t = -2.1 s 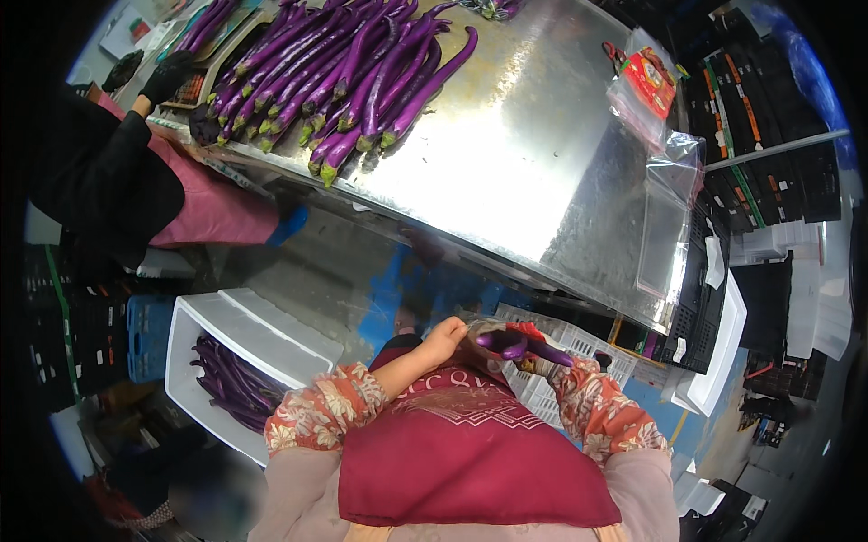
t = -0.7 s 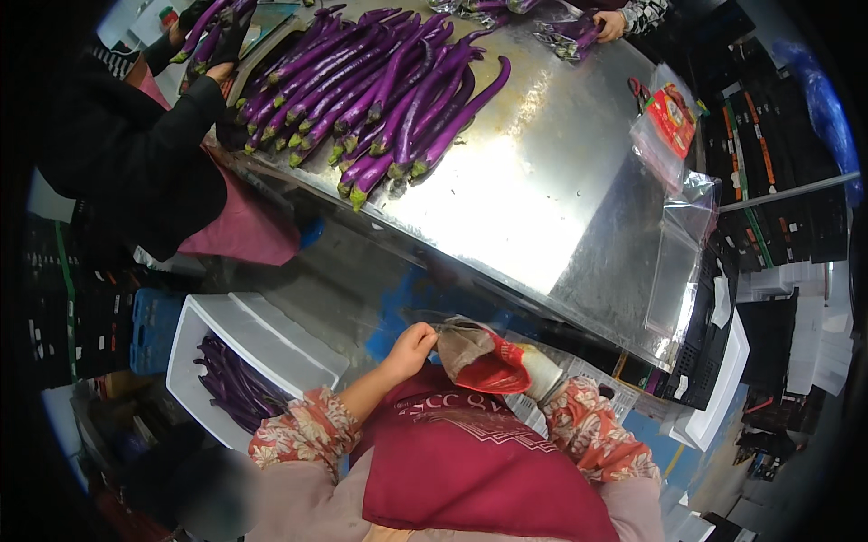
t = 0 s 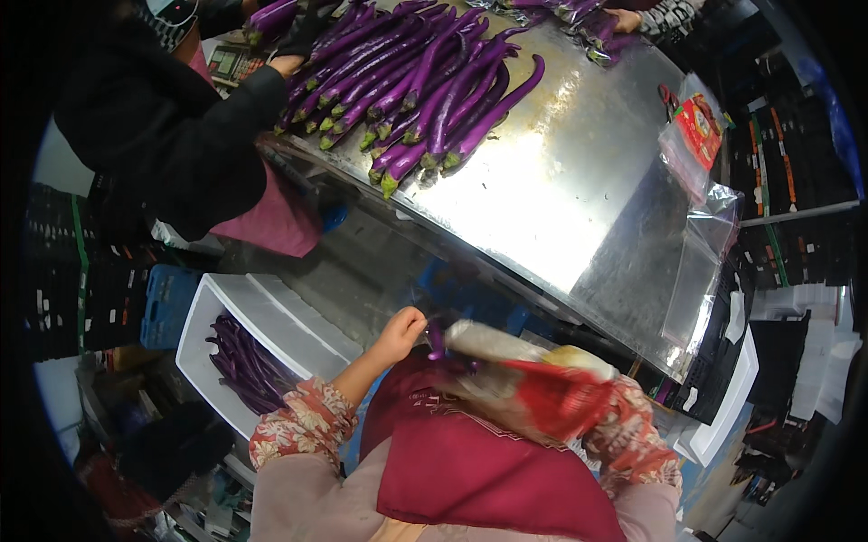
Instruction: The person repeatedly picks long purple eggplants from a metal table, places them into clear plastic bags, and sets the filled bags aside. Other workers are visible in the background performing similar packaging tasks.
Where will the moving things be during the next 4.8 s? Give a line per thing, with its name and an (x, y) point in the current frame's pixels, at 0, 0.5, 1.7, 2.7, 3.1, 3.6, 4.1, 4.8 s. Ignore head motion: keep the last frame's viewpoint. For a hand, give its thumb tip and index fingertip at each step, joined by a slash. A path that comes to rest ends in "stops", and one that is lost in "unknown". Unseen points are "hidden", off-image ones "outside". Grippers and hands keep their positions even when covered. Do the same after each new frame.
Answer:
red and tan packing sleeve: (532, 390) (632, 212) stops
clear plastic bag: (441, 341) (436, 327) (510, 355) (526, 384) (513, 383) (501, 345) (506, 355) (504, 357)
bunch of three long purple eggplants: (448, 346) (460, 341) (524, 373) (535, 407) (528, 398) (510, 358) (509, 362) (511, 366)
left hand: (423, 322)/(420, 325) (417, 326)/(415, 330) (552, 403)/(545, 402) (558, 433)/(553, 430) (555, 434)/(549, 430) (554, 426)/(551, 420) (550, 416)/(546, 412) (553, 408)/(548, 404)
right hand: (548, 347)/(522, 347) (649, 272)/(651, 277) (560, 438)/(571, 426) (575, 465)/(577, 454) (577, 460)/(565, 461) (554, 444)/(560, 419) (537, 439)/(546, 415) (556, 428)/(558, 416)

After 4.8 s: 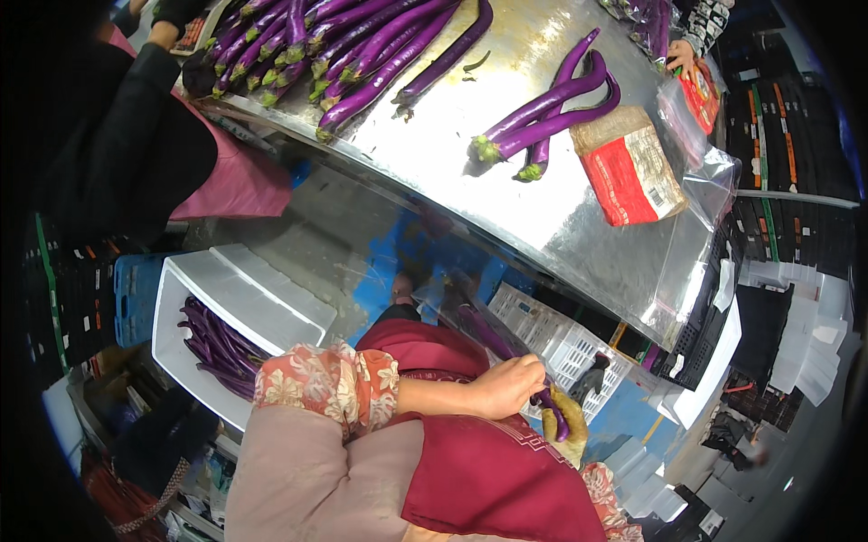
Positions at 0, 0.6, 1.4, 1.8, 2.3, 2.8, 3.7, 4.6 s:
clear plastic bag: (486, 332) (465, 328) (500, 334) (510, 356) (496, 352) (661, 484) (639, 229) (578, 239)
bunch of three long purple eggplants: (494, 341) (483, 342) (510, 347) (512, 363) (495, 359) (614, 476) (655, 207) (606, 210)
left hand: (540, 389)/(535, 385) (539, 393)/(534, 388) (529, 365)/(522, 360) (513, 340)/(503, 337) (481, 330)/(476, 331) outside/(707, 397) (568, 259)/(583, 263) (480, 305)/(475, 303)
right hand: (544, 409)/(547, 398) (522, 401)/(522, 391) (568, 396)/(569, 380) (510, 389)/(545, 332) (517, 350)/(522, 361) (777, 428)/(762, 410) (605, 331)/(605, 332) (547, 353)/(539, 342)

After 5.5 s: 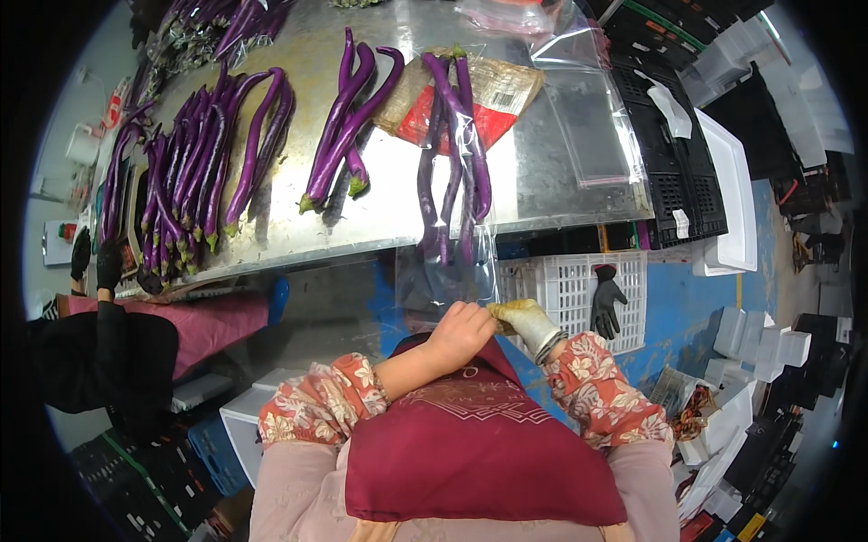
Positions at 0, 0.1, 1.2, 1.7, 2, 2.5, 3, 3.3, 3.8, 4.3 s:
clear plastic bag: (452, 187) (452, 188) (455, 178) (449, 165) (448, 161) (448, 142) (447, 148) (467, 132) (520, 86) (444, 16)
bunch of three long purple eggplants: (454, 152) (454, 152) (454, 154) (450, 152) (449, 149) (448, 133) (446, 133) (462, 120) (508, 72) (432, 24)
left hand: (488, 333)/(489, 328) (488, 333)/(489, 329) (399, 295)/(420, 275) (399, 234)/(400, 249) (388, 226)/(388, 223) (452, 256)/(449, 219) (459, 207)/(428, 175) (465, 186)/(448, 159) (446, 100)/(450, 13) (413, 48)/(421, 42)
right hand: (491, 304)/(489, 319) (492, 303)/(489, 317) (486, 303)/(461, 286) (486, 229)/(481, 246) (480, 223)/(482, 249) (462, 249)/(464, 207) (473, 184)/(464, 174) (483, 152)/(475, 139) (539, 19)/(512, 40) outside/(454, 17)

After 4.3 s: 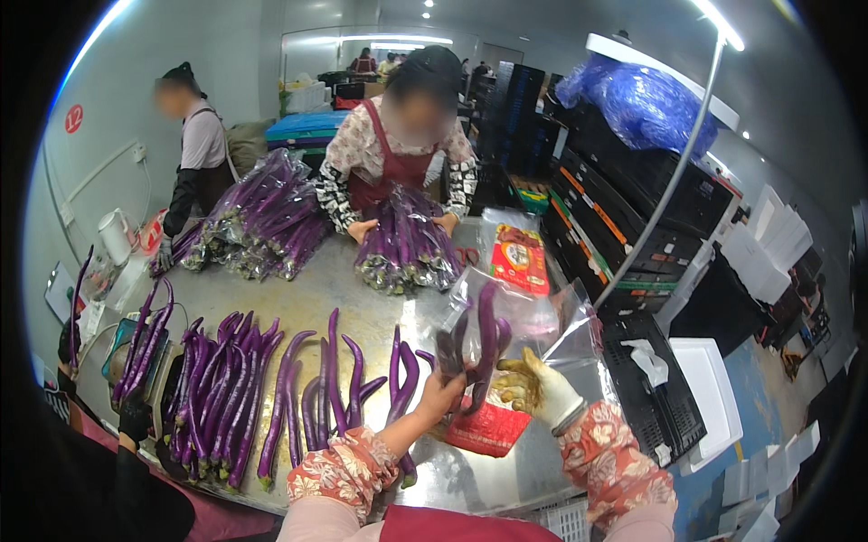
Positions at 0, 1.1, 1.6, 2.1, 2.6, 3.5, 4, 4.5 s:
clear plastic bag: (481, 339) (340, 336) (316, 259) stops
bunch of three long purple eggplants: (472, 346) (340, 336) (316, 259) stops
pair of bent purple eggplants: (406, 386) (406, 386) (406, 386) (406, 386) (406, 413) hidden hidden hidden
bunch of several long purple eggplants: (332, 400) (332, 400) (332, 400) (332, 400) (332, 400) (332, 400) (340, 416) (339, 432)
left hand: (462, 378)/(466, 368) (338, 332)/(339, 334) (321, 300)/(312, 283) (366, 441)/(354, 423) (409, 453)/(385, 429) (320, 427)/(300, 407) (327, 432)/(311, 415) (308, 378)/(300, 375)
right hand: (532, 350)/(502, 367) (454, 400)/(450, 395) (475, 434)/(475, 420) (493, 472)/(487, 454) stops

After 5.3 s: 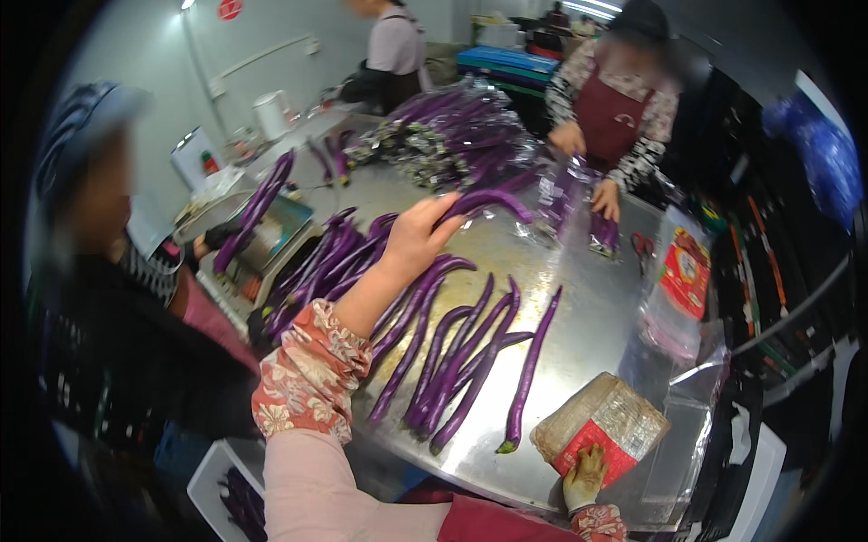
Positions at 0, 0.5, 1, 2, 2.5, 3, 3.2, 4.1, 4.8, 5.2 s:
long slender purple eggplant: (530, 369) (530, 369) (530, 369) (530, 369) (526, 364) (470, 343) (433, 344) (405, 334) hidden hidden
curved purple eggplant: (468, 203) (435, 422) (216, 500) hidden hidden hidden hidden hidden hidden hidden
bunch of several long purple eggplants: (461, 366) (461, 366) (461, 366) (461, 366) (461, 366) (461, 366) (461, 366) (451, 362) (424, 335) (435, 334)
left hand: (458, 221)/(455, 197) (431, 448)/(423, 407) (226, 510)/(210, 501) (498, 466)/(503, 450) (517, 413)/(505, 381) (444, 394)/(436, 365) (413, 398)/(409, 372) (436, 392)/(433, 384) (394, 367)/(386, 349) (409, 376)/(406, 361)
right hand: (573, 471)/(582, 453) (576, 457)/(585, 437) (589, 446)/(595, 428) (562, 460)/(575, 439) (561, 464)/(577, 441) (565, 467)/(580, 445) (569, 468)/(582, 447) (450, 383)/(442, 379) (418, 372)/(436, 355) (462, 443)/(457, 433)

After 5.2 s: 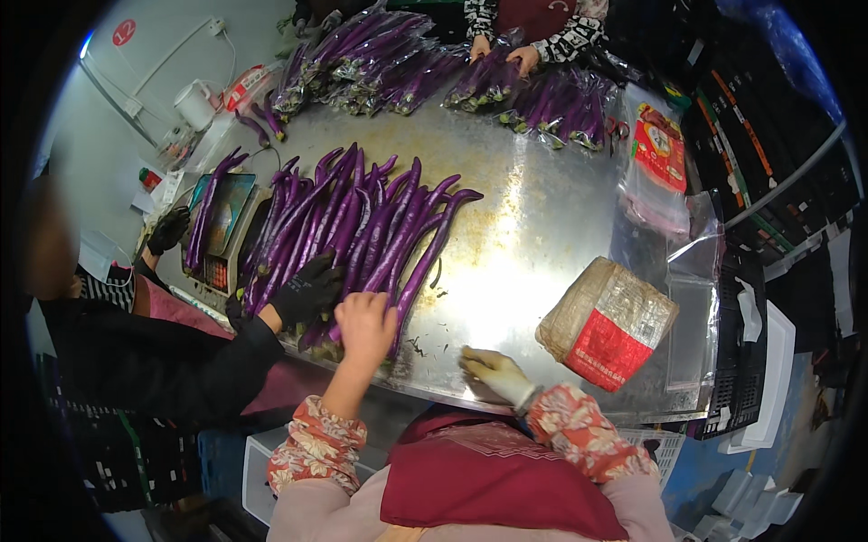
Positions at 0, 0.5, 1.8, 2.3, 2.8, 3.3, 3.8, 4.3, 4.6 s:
left hand: (392, 310)/(384, 295) (439, 286)/(435, 284) (518, 415)/(512, 404) (537, 431)/(529, 432) (544, 443)/(537, 443) (550, 441)/(540, 438) (526, 439)/(518, 442) (345, 362)/(308, 315) (471, 322)/(456, 261)
right hand: (468, 365)/(461, 355) (532, 387)/(523, 379) (522, 400)/(516, 400) (631, 425)/(621, 421) (624, 446)/(617, 443) (722, 389)/(715, 390) (601, 361)/(602, 343) (550, 391)/(545, 371) (506, 325)/(498, 323)

